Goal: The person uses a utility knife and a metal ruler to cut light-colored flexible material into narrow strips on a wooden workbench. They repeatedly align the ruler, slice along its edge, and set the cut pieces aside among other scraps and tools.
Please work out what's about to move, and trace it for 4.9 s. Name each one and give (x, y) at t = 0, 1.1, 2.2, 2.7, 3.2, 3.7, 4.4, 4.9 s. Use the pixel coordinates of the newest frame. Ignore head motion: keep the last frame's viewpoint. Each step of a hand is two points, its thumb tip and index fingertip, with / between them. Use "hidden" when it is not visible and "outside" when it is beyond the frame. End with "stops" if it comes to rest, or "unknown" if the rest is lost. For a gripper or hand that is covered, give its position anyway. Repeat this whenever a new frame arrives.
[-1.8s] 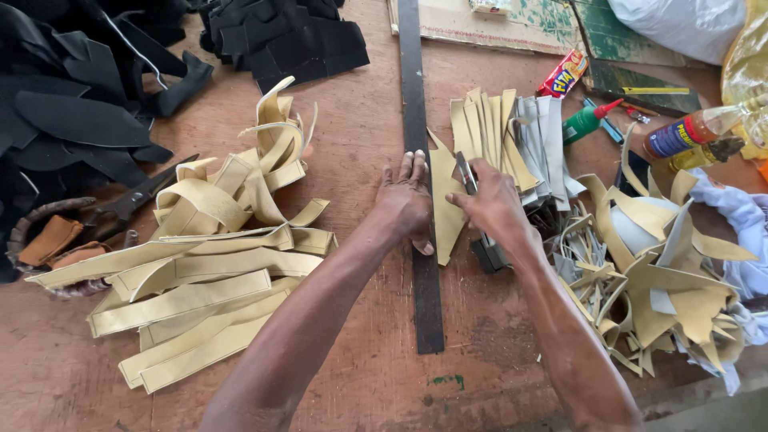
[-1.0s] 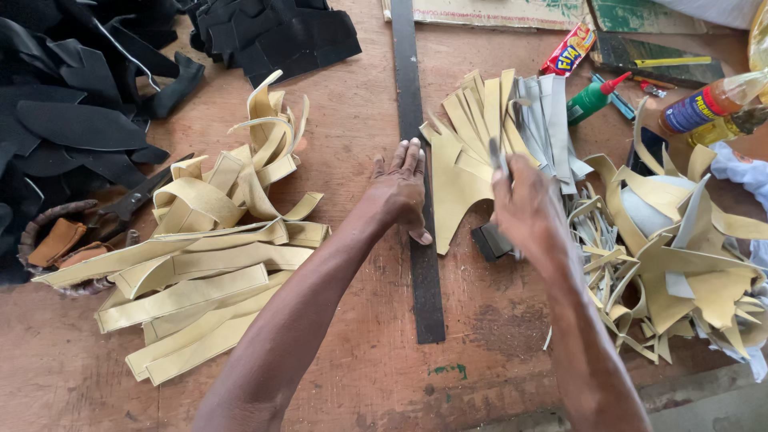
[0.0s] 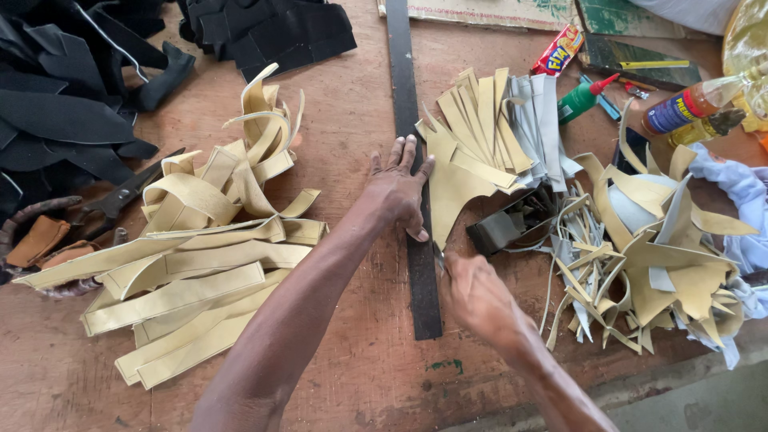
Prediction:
utility knife: (443, 262) (458, 297) (458, 299) (456, 297) (454, 296) (455, 296) (445, 297) (454, 295)
large curved beige offcut: (454, 186) (442, 191) (613, 223) stops
narrow beige strip: hidden (415, 220) (414, 192) (412, 182) (440, 153) (458, 129) hidden hidden
stack of short beige strips: (480, 126) (480, 126) (480, 126) (480, 126) (480, 126) (489, 124) (518, 120) (519, 121)
stack of light gray strips: (536, 127) (536, 127) (536, 127) (536, 127) (536, 127) (536, 127) (567, 125) (568, 123)
left hand: (419, 242)/(431, 154) (441, 177)/(426, 133) (451, 172)/(438, 163) (415, 156)/(415, 145) (442, 202)/(456, 153) (456, 170)/(471, 132) (491, 169)/(514, 138) (482, 180)/(515, 143)
right hand: (450, 263)/(447, 285) (455, 307)/(460, 286) (459, 306)/(465, 288) (458, 305)/(464, 283) (457, 308)/(464, 278) (457, 304)/(467, 279) (448, 308)/(453, 279) (453, 302)/(461, 281)

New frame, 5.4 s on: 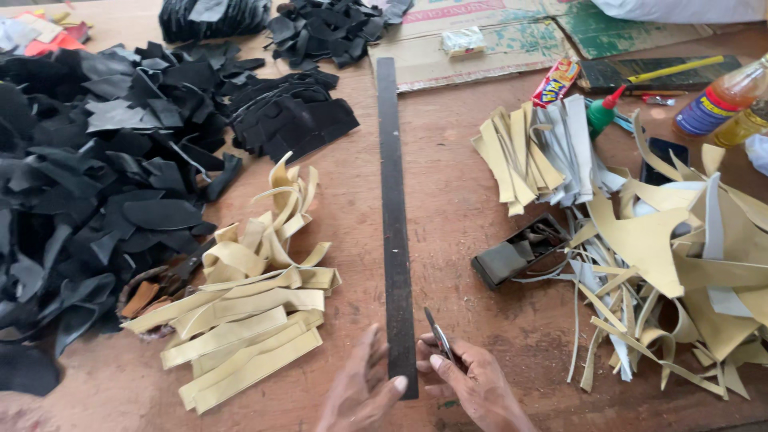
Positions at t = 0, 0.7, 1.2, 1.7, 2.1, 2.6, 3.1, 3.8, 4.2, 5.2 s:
utility knife: (442, 341) (455, 356) (458, 325) (451, 328) (455, 325) (468, 323) (483, 314) (476, 326) (498, 323) (436, 329)
long dark metal ruler: (394, 210) (398, 211) (401, 180) (397, 177) (402, 180) (408, 182) (415, 176) (414, 187) (423, 184) (410, 180)
narrow beige strip with marked edge: hidden hidden hidden hidden hidden (352, 248) (407, 246) (415, 231) (419, 223) (427, 227)
loose pile of long beige strips: (246, 294) (246, 294) (246, 294) (260, 272) (274, 243) stops
left hand: (402, 381)/(375, 327) (413, 333)/(409, 315) (403, 301)/(391, 265) (316, 318)/(303, 279) (343, 268)/(317, 236) (343, 265)/(337, 255) (417, 310)/(406, 244) (420, 261)/(398, 189) (420, 259)/(402, 196) (413, 226)/(408, 192)
right hand: (435, 354)/(425, 338) (436, 351)/(434, 330) (435, 317)/(433, 310) (427, 329)/(431, 314) (433, 325)/(436, 311) (453, 322)/(449, 311) (464, 309)/(457, 295) (458, 328)/(458, 298) (477, 322)/(473, 295) (421, 349)/(447, 300)

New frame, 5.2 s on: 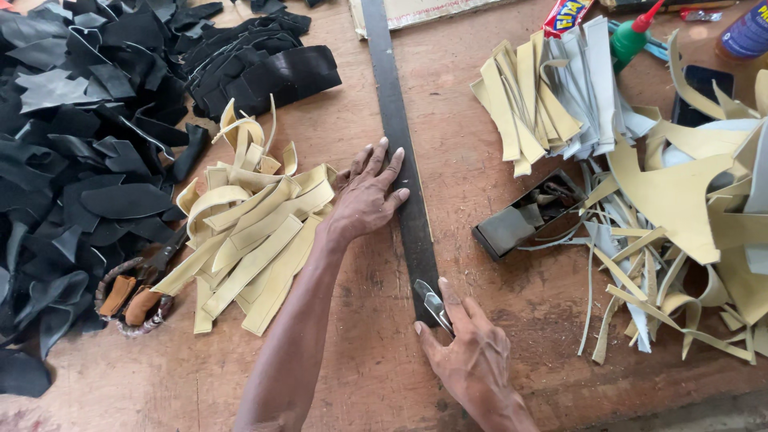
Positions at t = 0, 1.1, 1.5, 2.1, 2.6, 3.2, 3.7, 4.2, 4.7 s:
utility knife: (434, 307) (434, 310) (434, 310) (435, 310) (443, 313) (531, 242) (519, 244) (540, 240) (542, 228)
left hand: (405, 194)/(398, 154) (410, 200)/(396, 154) (418, 233)/(399, 152) stops
right hand: (419, 331)/(446, 276) (421, 328)/(446, 277) (421, 330)/(447, 280) (422, 328)/(447, 278) (438, 333)/(456, 278) (550, 269)/(516, 235) (551, 249)/(513, 230) (553, 263)/(534, 226) (547, 247)/(534, 226)

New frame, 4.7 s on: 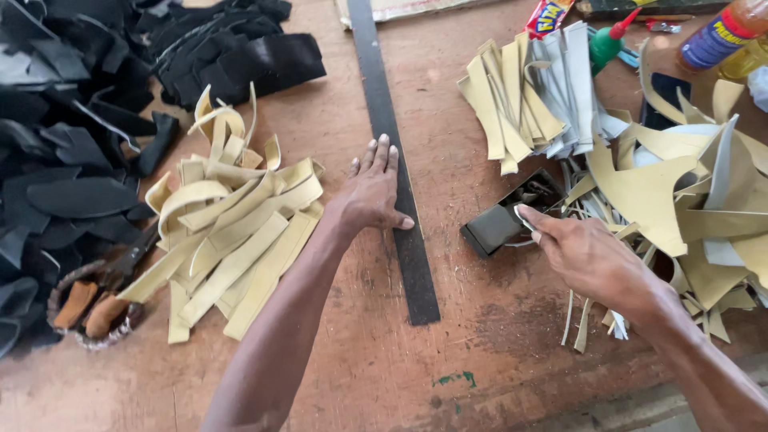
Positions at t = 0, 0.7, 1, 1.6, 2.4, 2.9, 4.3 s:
utility knife: (530, 224) (518, 225) (509, 231) (477, 144) (424, 137) (431, 152) (431, 149)
left hand: (409, 229)/(387, 145) (411, 229)/(388, 145) (412, 229)/(389, 145) (413, 231)/(392, 138) (411, 234)/(392, 149) (413, 232)/(400, 172) (414, 238)/(398, 158)
right hand: (537, 243)/(522, 222) (545, 250)/(507, 231) (532, 241)/(497, 222) (478, 149)/(477, 152) (404, 128)/(409, 140) (411, 144)/(413, 158) (415, 133)/(409, 142)

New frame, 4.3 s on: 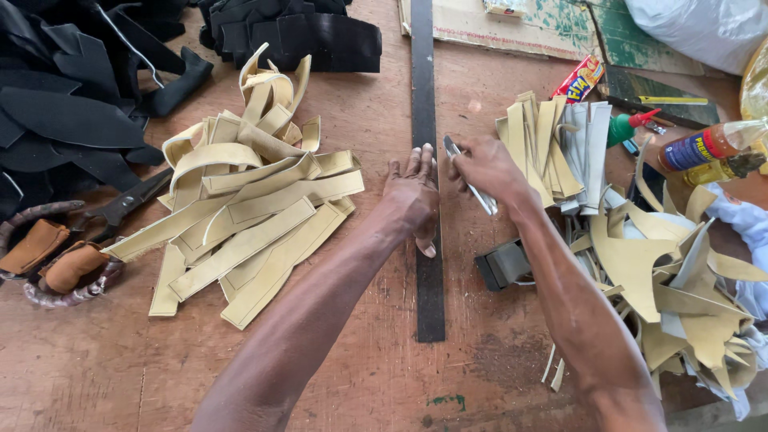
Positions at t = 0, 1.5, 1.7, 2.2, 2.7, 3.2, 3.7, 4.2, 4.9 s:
utility knife: (468, 175) (460, 296) (479, 249) (463, 169) (457, 195) (460, 292) (471, 183) (465, 167) (480, 204)
left hand: (432, 257)/(429, 174) (432, 244)/(432, 156) (433, 253)/(429, 165) (431, 256)/(434, 158) (431, 251)/(432, 159) (428, 244)/(429, 153) (428, 255)/(432, 166) (430, 254)/(435, 158) (430, 256)/(432, 164)
right hand: (458, 157)/(447, 163) (459, 297)/(456, 309) (476, 242)/(471, 243) (452, 151)/(445, 163) (456, 192)/(453, 194) (455, 292)/(454, 283) (466, 164)/(454, 164) (446, 149)/(446, 153) (470, 188)/(468, 199)

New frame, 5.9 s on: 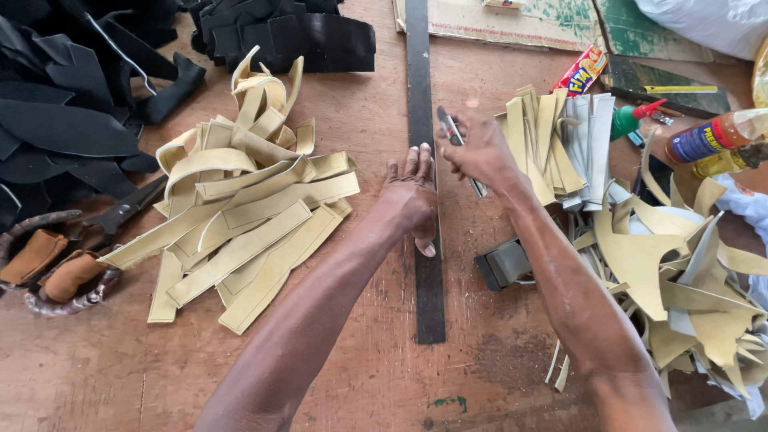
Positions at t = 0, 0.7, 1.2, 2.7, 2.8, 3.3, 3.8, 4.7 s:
utility knife: (460, 146) (465, 194) (554, 266) (475, 338) (478, 340) (479, 335) (440, 355) (439, 362)
long dark metal ruler: (421, 140) (421, 140) (421, 140) (421, 140) (421, 140) (421, 140) (412, 187) (403, 193)
thin beige trimmed sliver: hidden (442, 226) (510, 279) hidden hidden hidden hidden hidden
left hand: (427, 256)/(433, 169) (432, 255)/(427, 155) (426, 256)/(426, 151) (513, 159)/(500, 146) (523, 158)/(516, 151) (448, 273)/(438, 252) (416, 359)/(373, 289) (418, 364)/(385, 308)
right hand: (449, 150)/(448, 129) (458, 213)/(460, 200) (550, 292)/(555, 279) (465, 348)/(462, 329) (467, 349)/(463, 326) (461, 345)/(469, 329) (422, 365)/(420, 316) (416, 359)/(416, 321)

